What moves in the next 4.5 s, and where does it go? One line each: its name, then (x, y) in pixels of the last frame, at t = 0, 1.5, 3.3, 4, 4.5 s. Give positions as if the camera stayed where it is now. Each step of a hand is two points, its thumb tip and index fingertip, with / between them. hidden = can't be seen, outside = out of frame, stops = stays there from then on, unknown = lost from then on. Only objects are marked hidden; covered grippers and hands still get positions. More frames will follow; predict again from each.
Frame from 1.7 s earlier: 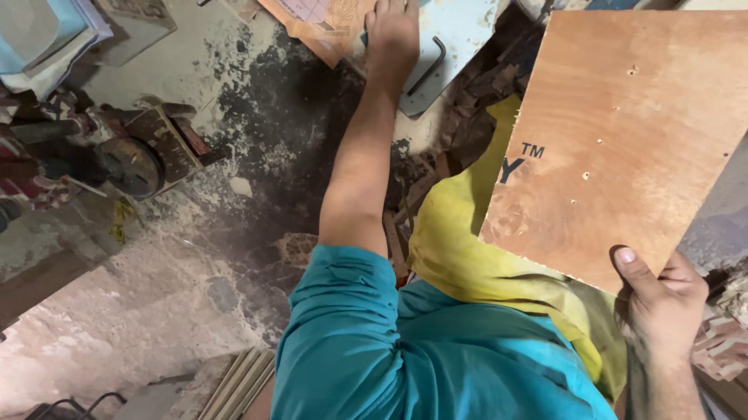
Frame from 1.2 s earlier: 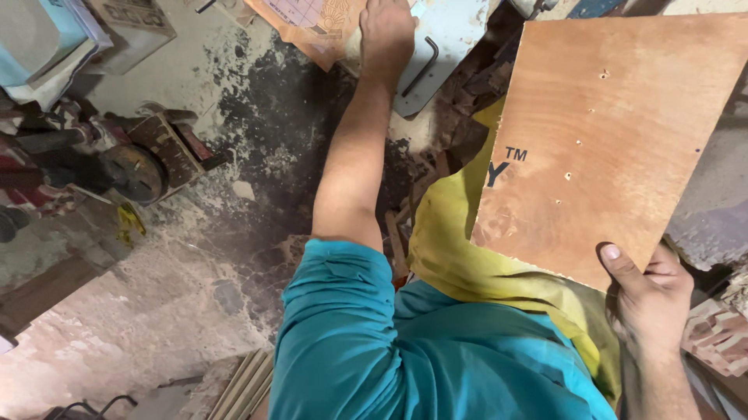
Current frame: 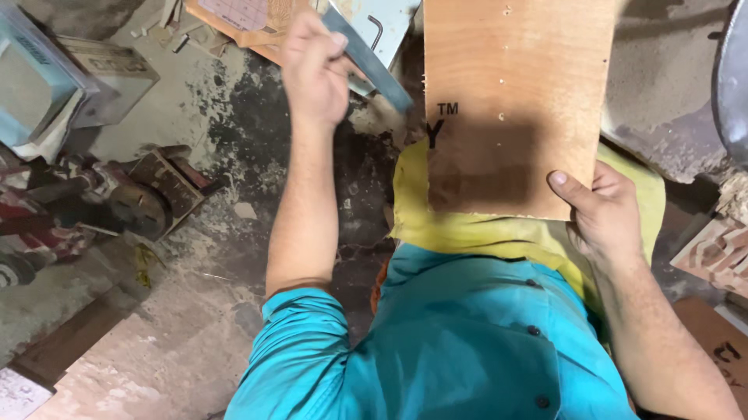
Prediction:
plywood board with printed template: (512, 93) (536, 149) (531, 197) (528, 169) (568, 159)
flat dark metal strip: (367, 61) (582, 230) hidden (524, 274) (363, 131)
left hand: (336, 39)/(325, 33) (532, 218)/(544, 202) unknown
right hand: (556, 176)/(551, 157) (579, 232)/(568, 203) (580, 281)/(573, 245) (568, 230)/(567, 199) (590, 240)/(595, 225)

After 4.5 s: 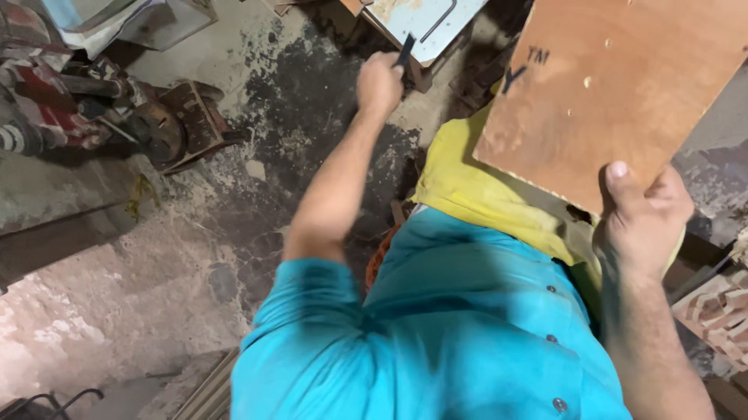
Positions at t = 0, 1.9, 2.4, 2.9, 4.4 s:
plywood board with printed template: (614, 70) (659, 76) (678, 50) outside outside
flat dark metal strip: (404, 52) hidden hidden outside hidden
left hand: (398, 66)/(398, 51) (538, 59)/(561, 20) (538, 37)/(558, 13) outside outside

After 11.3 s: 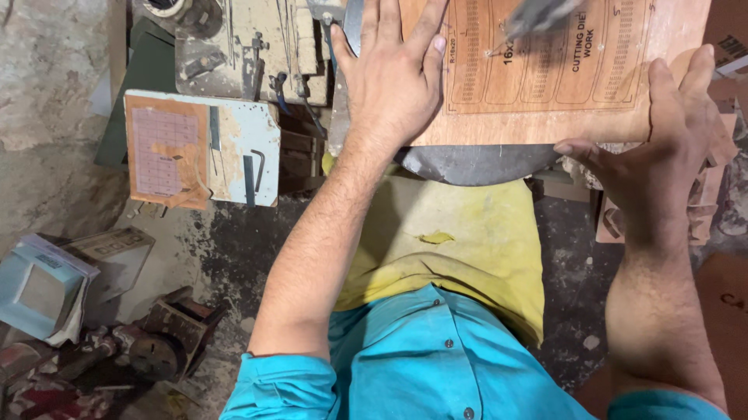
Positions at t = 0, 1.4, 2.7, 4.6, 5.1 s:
plywood board with printed template: (549, 44) (540, 37) (539, 26) (548, 21) (544, 23)
left hand: (435, 42)/outside (433, 34)/(434, 12) (428, 23)/outside unknown
right hand: (555, 160)/(659, 78) (567, 155)/(664, 66) (582, 132)/(667, 44) (488, 150)/(549, 85) (492, 138)/(553, 71)

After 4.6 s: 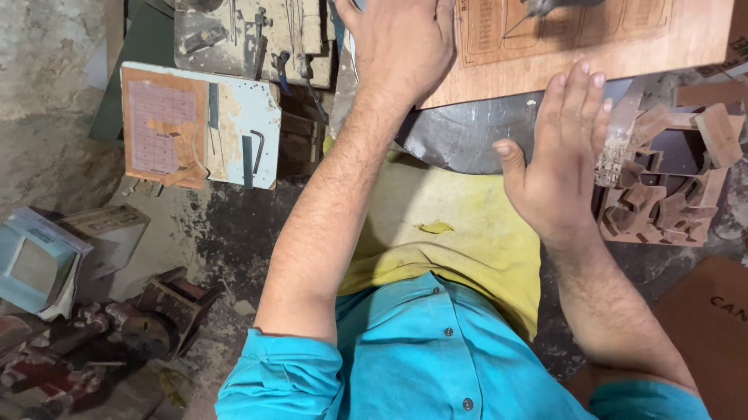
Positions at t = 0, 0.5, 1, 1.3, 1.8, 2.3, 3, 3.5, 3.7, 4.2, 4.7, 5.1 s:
plywood board with printed template: (567, 14) (562, 16) (520, 26) (493, 24) (465, 23) (449, 25) (441, 20) (444, 11) (445, 11) outside outside outside
right hand: (497, 141)/(562, 79) (502, 130)/(567, 66) (506, 120)/(581, 52) (497, 110)/(582, 39) (506, 99)/(580, 20) (528, 87)/(547, 25) (528, 70)/(542, 27) (530, 64)/(539, 22) (533, 60)/(540, 11) (537, 53)/(536, 22) (532, 39)/(540, 2) (510, 87)/(532, 39)

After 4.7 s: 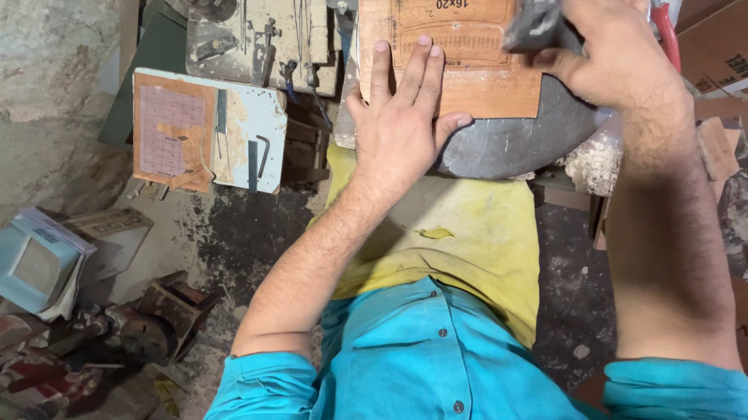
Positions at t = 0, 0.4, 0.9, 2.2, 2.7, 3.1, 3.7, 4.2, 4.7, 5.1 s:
plywood board with printed template: (451, 12) (443, 8) (443, 12) (420, 40) (408, 64) (406, 84) (416, 103) (428, 106) stops
left hand: (466, 118)/(433, 48) (463, 128)/(428, 59) (452, 110)/(413, 35) (346, 50)/(342, 52) (360, 117)/(361, 104) (381, 152)/(378, 135) (415, 206)/(406, 184) (328, 155)/(330, 140) (333, 156)/(331, 145) (332, 151)/(331, 136)
right hand: (534, 60)/(542, 24) (512, 107)/(534, 60) (502, 104)/(535, 51) (546, 93)/(542, 48) (573, 75)/(567, 70) (565, 62)/(547, 61) (568, 50)/(545, 54) (573, 37)/(564, 35) (587, 39)/(568, 42) (581, 39)/(568, 46)

